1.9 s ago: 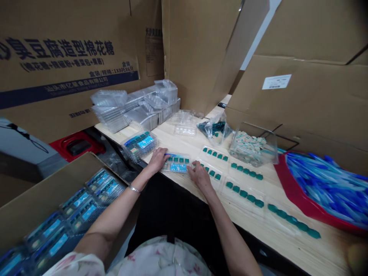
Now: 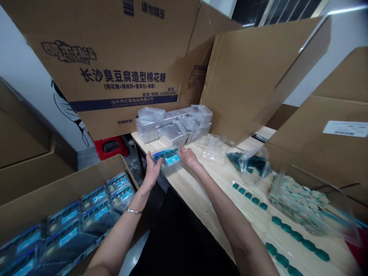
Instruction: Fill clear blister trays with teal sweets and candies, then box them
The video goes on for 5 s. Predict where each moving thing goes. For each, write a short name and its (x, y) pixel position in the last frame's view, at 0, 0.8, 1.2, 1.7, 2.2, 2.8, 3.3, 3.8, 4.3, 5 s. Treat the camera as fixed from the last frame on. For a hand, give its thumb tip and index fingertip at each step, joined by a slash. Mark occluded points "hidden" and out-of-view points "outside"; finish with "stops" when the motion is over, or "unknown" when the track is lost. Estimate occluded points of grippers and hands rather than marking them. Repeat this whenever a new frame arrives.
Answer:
clear blister tray: (212, 153) (212, 153) (212, 153) (220, 160) (263, 208) (293, 240) (294, 242) (269, 209) (268, 205) (266, 206)
left hand: (160, 157)/(151, 150) (202, 179)/(202, 171) (235, 167)/(237, 166) (217, 166)/(219, 167) (238, 199)/(251, 202) (276, 217)/(280, 218) (281, 212)/(284, 215) (261, 189)/(263, 188) (256, 187)/(259, 187) (256, 189)/(259, 189)
right hand: (178, 150)/(177, 148) (233, 223)/(236, 217) (271, 252)/(264, 247) outside (285, 231)/(292, 219) outside/(329, 263) outside/(348, 268) (340, 210)/(326, 206) (317, 210)/(312, 203) (321, 198)/(317, 198)

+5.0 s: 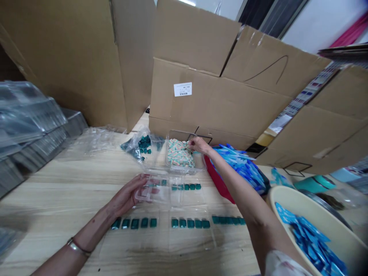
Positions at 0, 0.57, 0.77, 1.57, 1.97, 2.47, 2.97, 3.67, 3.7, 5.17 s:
clear blister tray: (160, 190) (159, 191) (159, 192) (158, 192) (157, 192) (157, 192) (157, 191) (156, 191) (156, 191) (162, 215)
small white and teal candy: hidden hidden hidden hidden hidden hidden hidden (180, 144) (180, 144) (159, 206)
left hand: (147, 181)/(151, 176) (147, 181)/(151, 177) (147, 180)/(151, 177) (147, 180)/(151, 177) (147, 180)/(151, 177) (147, 180)/(151, 177) (147, 180)/(151, 177) (147, 180)/(151, 177) (147, 180)/(151, 177) (157, 190)/(166, 184)
right hand: (189, 148)/(188, 148) (185, 149)/(184, 148) (185, 149)/(184, 148) (181, 148)/(180, 147) (182, 148)/(181, 148) (182, 147)/(180, 146) (177, 149)/(178, 148) (177, 149)/(176, 147) (177, 149)/(176, 147) (163, 209)/(157, 209)

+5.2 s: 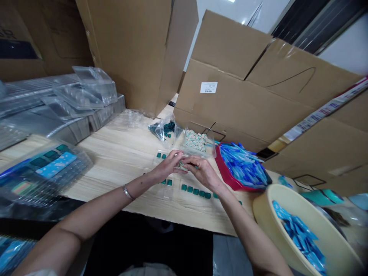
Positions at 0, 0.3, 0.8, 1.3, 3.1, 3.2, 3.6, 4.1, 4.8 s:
clear blister tray: (187, 163) (192, 168) (201, 166) (207, 172) (209, 181) (207, 182) (208, 178) (205, 173) (192, 206)
small white and teal candy: (181, 164) (185, 169) (188, 165) (192, 170) (192, 178) (190, 179) (192, 177) (190, 171) (169, 205)
blue pen-shaped stick: hidden hidden hidden (241, 164) (207, 171) (205, 170) (205, 167) (202, 161) (183, 185)
shiny light blue packet: hidden hidden hidden hidden hidden (293, 198) (215, 176) (204, 175) (184, 204)
left hand: (181, 154)/(186, 154) (186, 159)/(191, 160) (189, 158)/(193, 158) (193, 162)/(196, 162) (193, 170)/(197, 170) (193, 169)/(197, 169) (191, 167)/(196, 167) (189, 163)/(192, 161) (166, 193)/(172, 186)
right hand: (183, 166)/(180, 165) (187, 169)/(184, 166) (218, 152)/(214, 152) (240, 169)/(237, 167) unknown

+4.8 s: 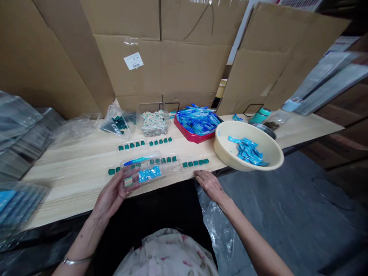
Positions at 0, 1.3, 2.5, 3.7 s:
clear blister tray: (143, 171) (142, 177) (72, 201) (72, 201)
clear tray with a row of teal pieces: (195, 163) (137, 172) (65, 203) (65, 203)
small white and teal candy: (129, 181) (123, 197) (60, 219) hidden
blue pen-shaped stick: (138, 160) (132, 169) (56, 208) (56, 208)
shiny light blue packet: (149, 174) (146, 178) (80, 196) (80, 196)
clear blister tray: hidden hidden (67, 125) (89, 124)
left hand: (125, 174)/(131, 166) (114, 189)/(120, 181) (103, 176)/(107, 173) (93, 144)/(101, 131)
right hand: (197, 179)/(193, 180) (155, 174)/(159, 163) unknown

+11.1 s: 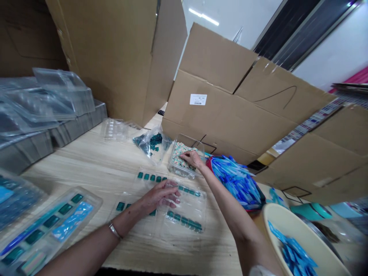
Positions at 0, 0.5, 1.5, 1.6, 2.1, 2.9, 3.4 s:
clear blister tray: (181, 204) (181, 204) (184, 197) (183, 198) (181, 203) stops
small white and teal candy: hidden (188, 155) (178, 197) (178, 200) (174, 205) stops
left hand: (177, 188)/(177, 185) (176, 188)/(176, 185) (173, 181)/(176, 182) (173, 182)/(177, 182) (174, 185)/(177, 183) stops
right hand: (181, 156)/(183, 160) (188, 158)/(183, 156) (183, 198)/(182, 190) (178, 202)/(178, 196) (179, 205)/(171, 202) (177, 206)/(176, 202) (175, 211)/(171, 210)

